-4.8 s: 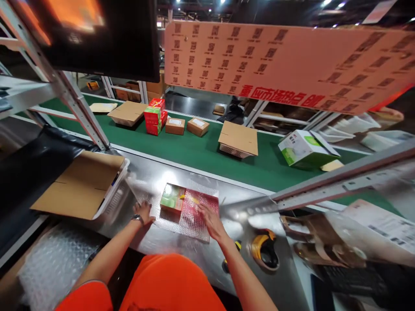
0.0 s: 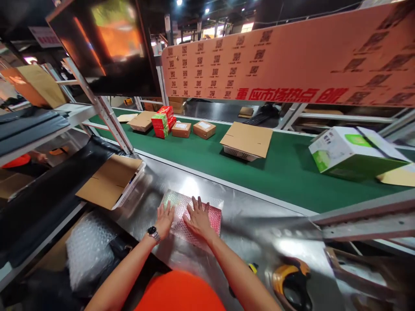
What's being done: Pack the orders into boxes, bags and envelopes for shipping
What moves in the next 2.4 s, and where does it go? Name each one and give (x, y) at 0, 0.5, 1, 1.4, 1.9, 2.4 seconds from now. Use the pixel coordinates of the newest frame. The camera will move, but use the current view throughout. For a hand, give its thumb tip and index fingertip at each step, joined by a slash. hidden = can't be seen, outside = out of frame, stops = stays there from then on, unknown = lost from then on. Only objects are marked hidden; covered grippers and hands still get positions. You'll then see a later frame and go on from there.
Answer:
red and green product box: (191, 215) (189, 216) (191, 221) (192, 225) (194, 225) (194, 222)
left hand: (167, 226)/(176, 208) (185, 213)/(178, 203) (187, 210)/(191, 203) (189, 211)/(194, 205) (192, 211)/(196, 206) (193, 218)/(196, 207)
right hand: (184, 215)/(187, 206) (188, 216)/(187, 204) (200, 223)/(206, 212) (199, 226)/(200, 213) (195, 223)/(193, 211) (210, 224)/(206, 214)

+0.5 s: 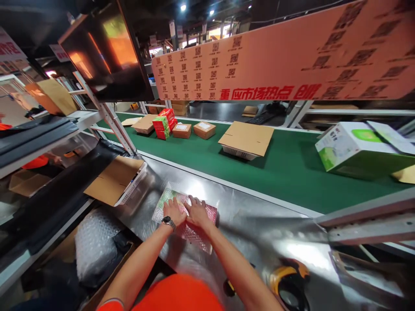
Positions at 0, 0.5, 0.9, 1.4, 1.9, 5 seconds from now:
red and green product box: (187, 213) (188, 219) (190, 222) (191, 223) (191, 219) (197, 224)
yellow tape dispenser: (290, 286) (290, 286) (290, 286) (290, 286) (290, 286) (240, 255)
left hand: (182, 211)/(175, 201) (184, 208)/(188, 201) (185, 209)/(191, 204) (188, 209)/(193, 204) (189, 216)/(192, 205) (196, 226)/(192, 208)
right hand: (184, 213)/(184, 202) (195, 220)/(202, 210) (194, 223)/(196, 211) (190, 220)/(189, 208) (204, 221)/(201, 211) (233, 241)/(237, 243)

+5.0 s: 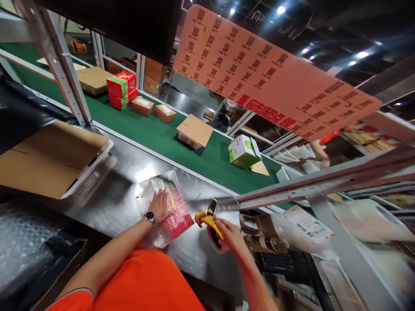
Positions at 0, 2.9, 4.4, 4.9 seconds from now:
yellow tape dispenser: (213, 230) (220, 243) hidden hidden
left hand: (173, 211)/(169, 195) (194, 204)/(196, 192) (190, 217)/(192, 210) (188, 217)/(191, 212)
right hand: (214, 221)/(210, 221) (190, 216)/(184, 215) unknown

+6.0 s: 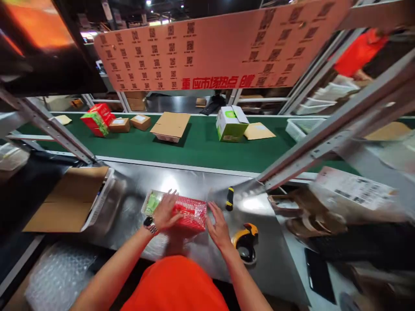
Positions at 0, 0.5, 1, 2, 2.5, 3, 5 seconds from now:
red and green product box: (176, 212) (176, 211) (174, 210) (175, 212) (170, 210) (168, 208) (174, 212)
bubble wrap sheet: (176, 214) (176, 214) (174, 212) (175, 215) (169, 212) (167, 210) (175, 214)
yellow tape dispenser: (246, 244) (246, 244) (246, 244) (241, 239) (177, 206) (145, 198) (248, 252)
left hand: (184, 218)/(185, 197) (150, 213)/(148, 209) unknown
right hand: (207, 216)/(207, 205) (154, 196)/(158, 190) (152, 198)/(151, 197) (225, 236)/(238, 231) (178, 198)/(181, 195) (144, 190)/(145, 190) (207, 255)/(204, 248)

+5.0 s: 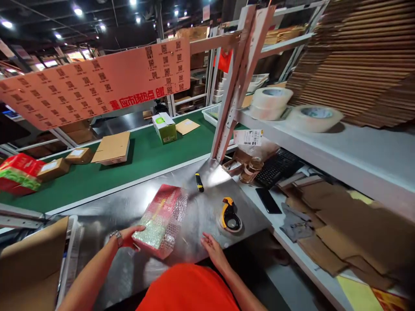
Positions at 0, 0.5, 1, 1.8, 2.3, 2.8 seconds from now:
red and green product box: (162, 219) (167, 214) (165, 205) stops
bubble wrap sheet: (163, 220) (167, 214) (165, 205) stops
left hand: (148, 228)/(147, 235) (154, 234)/(172, 241) (168, 245)/(170, 236) (177, 220)/(178, 223) (179, 218)/(181, 212) (180, 220)/(181, 211)
right hand: (202, 238)/(199, 235) (177, 231)/(179, 222) (195, 215)/(196, 209) (183, 219)/(189, 205) (181, 218)/(179, 213) (187, 232)/(200, 211)

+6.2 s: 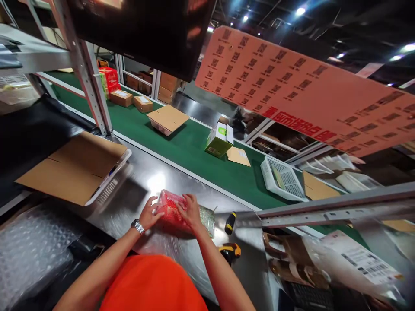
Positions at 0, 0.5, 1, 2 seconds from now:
left hand: (162, 212)/(162, 207) (163, 206)/(166, 203) (163, 207)/(169, 195) (163, 207)/(164, 199)
right hand: (179, 205)/(182, 196) (166, 191)/(166, 195) (164, 199)/(162, 197) (216, 251)/(221, 246)

